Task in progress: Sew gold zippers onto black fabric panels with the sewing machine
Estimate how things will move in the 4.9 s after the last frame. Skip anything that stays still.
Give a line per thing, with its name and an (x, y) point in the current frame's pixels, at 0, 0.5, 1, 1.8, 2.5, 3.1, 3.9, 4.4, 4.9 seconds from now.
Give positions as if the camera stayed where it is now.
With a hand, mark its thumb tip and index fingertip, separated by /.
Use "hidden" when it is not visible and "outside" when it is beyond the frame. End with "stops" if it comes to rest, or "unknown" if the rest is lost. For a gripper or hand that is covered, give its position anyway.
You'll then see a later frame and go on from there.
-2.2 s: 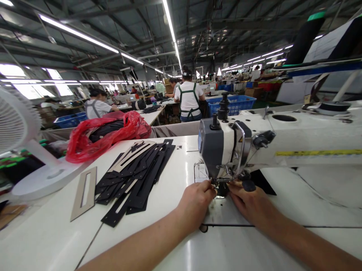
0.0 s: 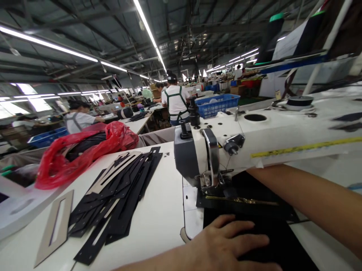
black fabric panel with framed gold zipper: (249, 209) (248, 211) (245, 215) (246, 206) (250, 205) (249, 197) (250, 193) (229, 233) (260, 248)
left hand: outside/(278, 269) outside (206, 218)/(210, 212) (203, 211)/(209, 204) (203, 209)/(208, 207) (203, 203)/(207, 204) (203, 198)/(205, 202) (199, 220)/(207, 214) (218, 248)/(227, 231)

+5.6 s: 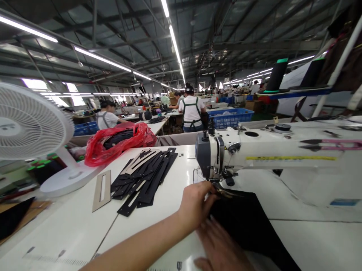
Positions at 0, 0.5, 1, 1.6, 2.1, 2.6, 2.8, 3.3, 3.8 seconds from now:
black fabric panel with framed gold zipper: (246, 220) (241, 212) (243, 217) (240, 226) (236, 232) (236, 231) (236, 230) (239, 229) (241, 217)
left hand: (213, 194)/(215, 196) (209, 211)/(215, 208) (213, 207)/(214, 207) (210, 209)/(212, 204) (211, 206)/(217, 200) (212, 206)/(217, 202) (212, 206)/(217, 202) (211, 205)/(218, 201) (209, 213)/(219, 207)

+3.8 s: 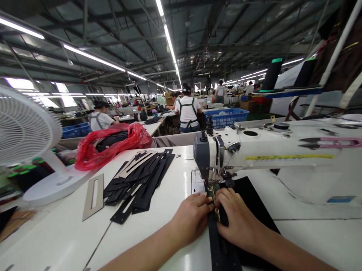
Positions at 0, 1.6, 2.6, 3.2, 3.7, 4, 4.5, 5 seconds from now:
black fabric panel with framed gold zipper: (240, 218) (240, 216) (228, 209) (226, 203) (228, 202) (227, 203) (230, 203) (229, 196)
left hand: (208, 215)/(218, 209) (220, 236)/(222, 216) (213, 212)/(217, 207) (209, 201)/(213, 199) (215, 210)/(216, 204) (216, 211)/(216, 204) (216, 210)/(217, 205) (212, 207)/(206, 201)
right hand: (221, 214)/(218, 210) (232, 251)/(223, 245) (224, 206)/(216, 191) (219, 191)/(209, 182) (216, 191)/(221, 194) (217, 189)/(221, 193) (219, 185)/(223, 189) (220, 191)/(217, 198)

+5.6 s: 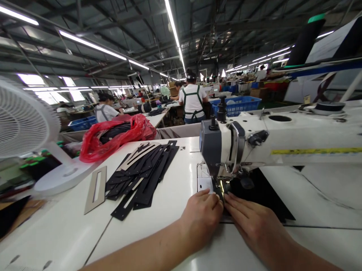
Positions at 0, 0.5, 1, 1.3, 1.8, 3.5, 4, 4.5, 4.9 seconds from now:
black fabric panel with framed gold zipper: (249, 196) (249, 192) (247, 186) (245, 184) (247, 183) (262, 200) (258, 203) (255, 206) (263, 204)
left hand: (219, 204)/(224, 206) (220, 204)/(222, 201) (218, 195)/(219, 197) (217, 194)/(219, 194) (218, 194)/(218, 193) (220, 241)/(239, 235) (275, 259)/(281, 244) (215, 202)/(222, 196) (216, 199)/(219, 194)
right hand: (237, 210)/(223, 203) (237, 208)/(223, 199) (236, 198)/(221, 193) (235, 192)/(220, 190) (235, 192)/(220, 190) unknown

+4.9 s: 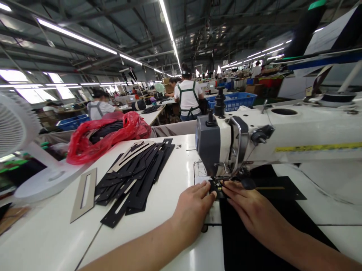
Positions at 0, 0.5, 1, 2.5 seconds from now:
black fabric panel with framed gold zipper: (263, 203) (262, 205) (261, 204) (278, 236)
left hand: (214, 200)/(217, 194) (217, 199)/(218, 195) (215, 195)/(216, 192) (214, 243)/(212, 217)
right hand: (231, 197)/(219, 190) (231, 198)/(218, 188) (229, 194)/(218, 189) (245, 252)/(244, 210)

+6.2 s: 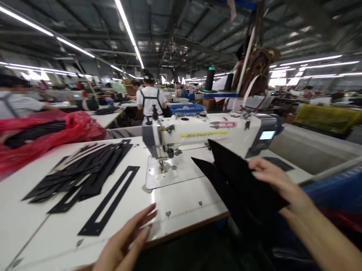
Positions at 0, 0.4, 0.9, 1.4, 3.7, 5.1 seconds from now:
black fabric panel with gold zipper: (240, 188) (182, 202) (186, 209) (185, 208) (182, 206) (187, 196)
left hand: (142, 224)/(149, 205) (152, 213)/(161, 206) (189, 181)/(202, 183) (190, 185)/(201, 189) (159, 260)/(160, 247) (163, 218)/(164, 177)
right hand: (237, 173)/(231, 174) (166, 233)/(158, 229) (159, 229)/(157, 228) (165, 223)/(158, 216) (158, 176)/(163, 183) (194, 170)/(198, 169)

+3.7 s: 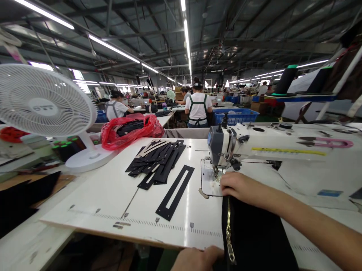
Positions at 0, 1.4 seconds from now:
black fabric panel with gold zipper: (252, 233) (251, 221)
left hand: outside/(222, 266) (228, 237)/(223, 188)
right hand: (221, 187)/(227, 197) (255, 189)/(260, 191)

